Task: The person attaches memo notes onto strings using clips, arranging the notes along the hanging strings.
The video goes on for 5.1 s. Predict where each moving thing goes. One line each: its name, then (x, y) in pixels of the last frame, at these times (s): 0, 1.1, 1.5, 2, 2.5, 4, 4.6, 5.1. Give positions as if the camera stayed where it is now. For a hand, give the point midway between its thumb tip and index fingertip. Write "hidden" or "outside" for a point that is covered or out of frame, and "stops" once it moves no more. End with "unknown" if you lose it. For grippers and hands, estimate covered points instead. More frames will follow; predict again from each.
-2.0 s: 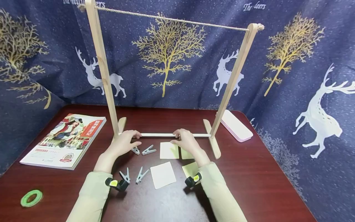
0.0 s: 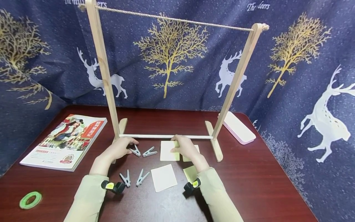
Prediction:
gray plastic clothespin: (136, 151) (136, 152) (137, 152) (137, 151) (144, 141) (169, 110) (193, 80) (219, 54)
yellow memo note: (170, 151) (171, 149) (172, 149) (172, 149) (174, 144) (198, 112) (205, 90) (212, 70)
left hand: (134, 148) (133, 150) (134, 149) (134, 149) (139, 139) (169, 106) (195, 79) (222, 54)
right hand: (170, 146) (173, 145) (173, 145) (173, 144) (176, 140) (203, 112) (209, 91) (216, 70)

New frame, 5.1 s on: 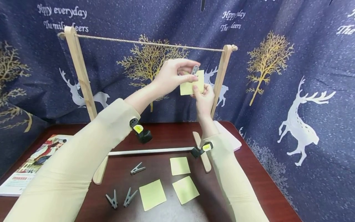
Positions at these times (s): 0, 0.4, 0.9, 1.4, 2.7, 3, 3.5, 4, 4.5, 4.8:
gray plastic clothespin: (195, 71) (213, 47) (219, 33) (210, 38) (207, 46) stops
yellow memo note: (192, 84) (198, 73) (200, 67) (201, 66) stops
left hand: (198, 70) (218, 45) (224, 27) (217, 26) (212, 35) (212, 35) (212, 36) (204, 39) (183, 62) (161, 87)
right hand: (196, 84) (201, 74) (203, 68) (204, 68) (204, 65) (204, 64) (202, 66) (200, 72) (196, 86) (192, 100)

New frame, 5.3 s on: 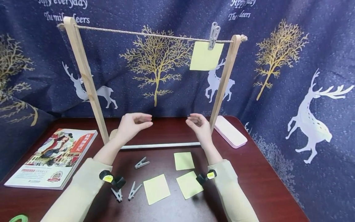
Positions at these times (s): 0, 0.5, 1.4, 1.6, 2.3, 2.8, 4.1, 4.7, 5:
left hand: (151, 120) (145, 145) (143, 160) (143, 162) stops
right hand: (188, 118) (183, 135) (180, 155) (180, 157) (181, 161) (181, 161) (183, 155) stops

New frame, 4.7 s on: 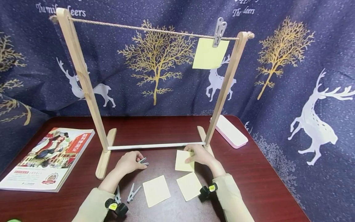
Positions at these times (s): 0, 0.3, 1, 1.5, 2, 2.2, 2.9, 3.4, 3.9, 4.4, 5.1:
gray plastic clothespin: (143, 162) (143, 162) (144, 162) (145, 161) (146, 154) (146, 149) (148, 140) (152, 124) (162, 94) (171, 57) (186, 22)
yellow memo note: (185, 161) (185, 161) (186, 160) (186, 158) (186, 155) (186, 152) (181, 137) (175, 116) (172, 96) (169, 82) (178, 68)
left hand: (143, 165) (143, 164) (144, 164) (146, 163) (147, 155) (147, 151) (148, 143) (153, 127) (163, 93) (172, 54) (189, 17)
right hand: (184, 158) (185, 158) (186, 158) (186, 157) (186, 153) (186, 151) (182, 135) (178, 115) (173, 94) (173, 83) (181, 68)

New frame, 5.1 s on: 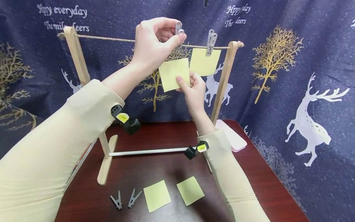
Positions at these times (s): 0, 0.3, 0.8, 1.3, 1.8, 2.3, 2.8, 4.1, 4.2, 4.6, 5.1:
gray plastic clothespin: (179, 34) (179, 29) (181, 35) (179, 40) stops
yellow memo note: (175, 75) (177, 70) (176, 66) (177, 65) (177, 64) stops
left hand: (182, 30) (181, 22) (182, 22) (180, 28) (181, 30) (181, 33) (182, 34) (163, 49) (159, 53) (147, 72) (135, 110)
right hand: (178, 75) (181, 70) (179, 66) (180, 65) (181, 64) (180, 63) (178, 65) (169, 86) (167, 88) (165, 98) (163, 120)

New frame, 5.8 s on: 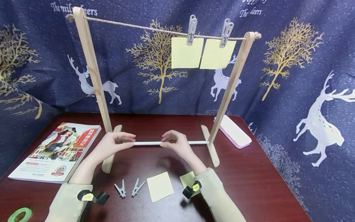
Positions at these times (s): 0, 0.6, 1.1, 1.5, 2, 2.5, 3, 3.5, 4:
gray plastic clothespin: (121, 189) (121, 189) (121, 189) (121, 189) (121, 189) (122, 191) (123, 190) (125, 184) (128, 176)
yellow memo note: (160, 187) (160, 187) (160, 187) (160, 187) (161, 186) (162, 186) (161, 184) (164, 180) (162, 177)
left hand: (133, 141) (127, 172) (123, 185) (121, 189) (120, 190) (121, 189) (122, 189) (123, 182) (126, 174)
right hand: (160, 141) (153, 159) (149, 175) (149, 184) (151, 185) (154, 184) (156, 184) (157, 178) (158, 174)

